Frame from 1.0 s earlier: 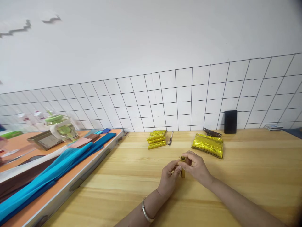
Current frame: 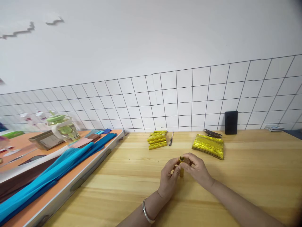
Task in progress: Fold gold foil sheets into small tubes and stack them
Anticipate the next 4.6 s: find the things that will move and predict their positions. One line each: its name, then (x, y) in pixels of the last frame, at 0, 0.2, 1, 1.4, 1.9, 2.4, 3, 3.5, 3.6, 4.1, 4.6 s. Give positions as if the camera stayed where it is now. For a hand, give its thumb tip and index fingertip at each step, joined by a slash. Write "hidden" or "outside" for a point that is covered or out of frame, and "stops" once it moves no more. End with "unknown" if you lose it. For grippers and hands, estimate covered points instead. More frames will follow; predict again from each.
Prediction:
gold foil tube: (182, 167) (181, 168) (181, 167) (180, 166) (180, 166) (180, 166) (179, 166) (181, 165) (180, 164) (178, 163) (177, 161)
left hand: (180, 167)/(181, 160) (180, 166)/(179, 161) (180, 166)/(178, 163) (179, 166)/(177, 163) (179, 166)/(177, 163) (178, 166)/(177, 163) (178, 166)/(177, 163) (180, 166)/(178, 164) (181, 167)/(178, 165) (179, 165)/(176, 163) (178, 169)/(175, 166)
right hand: (182, 164)/(182, 160) (182, 164)/(182, 160) (183, 164)/(181, 159) (183, 165)/(182, 160) (184, 164)/(181, 160) (184, 164)/(181, 161) (184, 164)/(181, 161) (184, 164)/(182, 162) (184, 164)/(182, 162) (181, 166)/(179, 161) (180, 170)/(180, 169)

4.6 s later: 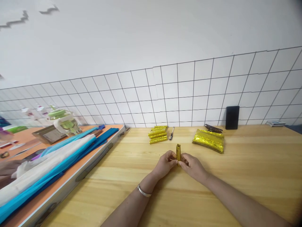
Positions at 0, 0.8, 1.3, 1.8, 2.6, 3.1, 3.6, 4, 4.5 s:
gold foil tube: (178, 154) (180, 154) (181, 153) (182, 156) (182, 157) (183, 160) (184, 162) (184, 162) (183, 156)
left hand: (179, 161)/(176, 159) (180, 162)/(178, 161) (179, 161)/(180, 160) (178, 163)/(179, 156) (176, 163)/(180, 153) (183, 166)/(183, 155) (181, 166)/(185, 159) stops
right hand: (181, 162)/(181, 162) (182, 160)/(181, 161) (182, 160)/(181, 157) (182, 160)/(181, 158) (183, 160)/(181, 156) (186, 161)/(181, 157) (187, 162)/(181, 159) (187, 161)/(181, 157) (184, 154)/(183, 149)

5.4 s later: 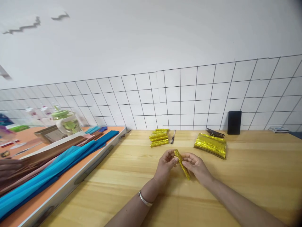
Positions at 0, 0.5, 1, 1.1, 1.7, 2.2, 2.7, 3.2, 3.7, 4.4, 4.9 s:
gold foil tube: (182, 165) (180, 163) (180, 161) (181, 162) (180, 162) (178, 162) (176, 158) (153, 139) (158, 136) stops
left hand: (178, 159)/(176, 152) (181, 163)/(179, 157) (183, 166)/(181, 163) (184, 167)/(181, 164) (184, 168)/(180, 162) (182, 166)/(178, 162) (180, 162)/(179, 160) (157, 142)/(156, 144) (157, 137)/(156, 135) (158, 136)/(158, 133) (148, 135)/(146, 133)
right hand: (185, 162)/(181, 156) (181, 168)/(179, 163) (181, 169)/(181, 169) (182, 170)/(181, 169) (183, 169)/(182, 170) (180, 169)/(180, 171) (180, 169)/(181, 170) (181, 168)/(178, 165) stops

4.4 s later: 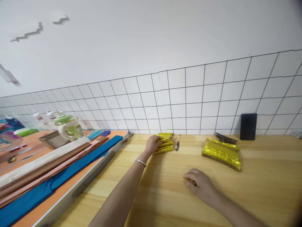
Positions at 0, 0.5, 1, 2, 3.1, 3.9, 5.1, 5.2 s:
left hand: (162, 142)/(161, 139) (151, 141)/(149, 138) (156, 142)/(154, 140) (165, 150)/(160, 137) (168, 150)/(164, 155) (184, 163)/(185, 173) (194, 176)/(193, 183) (194, 176)/(193, 183)
right hand: (189, 184)/(185, 182) (190, 184)/(185, 183) (189, 185)/(185, 184) (189, 186)/(185, 183) (190, 186)/(185, 184) (205, 165)/(202, 163) (223, 159)/(223, 155) (223, 159)/(224, 155)

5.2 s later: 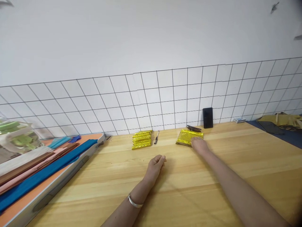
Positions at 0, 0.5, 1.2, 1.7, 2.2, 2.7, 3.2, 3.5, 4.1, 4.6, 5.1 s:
gold foil sheet with tan paper backing: (190, 137) (189, 137) (187, 137) (188, 137) (188, 137) (188, 137) (179, 147) (176, 161) (174, 162) (173, 165) (174, 170)
left hand: (165, 156)/(166, 162) (165, 157)/(166, 162) (166, 157)/(166, 163) (166, 158)/(166, 163) (166, 159)/(166, 163) (165, 158)/(166, 163) (156, 153)/(156, 148) (164, 157)/(164, 150) (165, 163)/(160, 151) (164, 170)/(167, 170) (167, 173)/(170, 168)
right hand: (190, 142)/(191, 139) (192, 142)/(193, 139) (197, 137)/(195, 138) (193, 139)/(194, 136) (191, 142)/(194, 141) (193, 135)/(196, 137) (183, 138)/(186, 140) (177, 148)/(180, 150) (174, 153)/(174, 152) (173, 154)/(170, 148) (172, 155)/(169, 150)

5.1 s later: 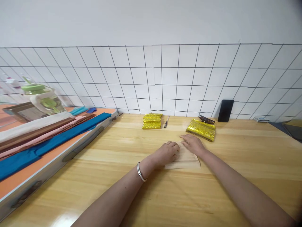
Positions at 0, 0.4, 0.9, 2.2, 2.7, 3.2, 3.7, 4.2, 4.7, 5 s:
left hand: (177, 157)/(180, 153) (180, 170)/(185, 151) (179, 171)/(184, 150) (168, 174)/(180, 150) (172, 163)/(180, 158) (174, 167)/(181, 160) (174, 170)/(181, 160) (174, 170)/(181, 160) unknown
right hand: (183, 142)/(180, 137) (182, 143)/(178, 141) (182, 148)/(178, 143) (200, 161)/(196, 158) (196, 171)/(192, 157) (196, 168)/(191, 160) stops

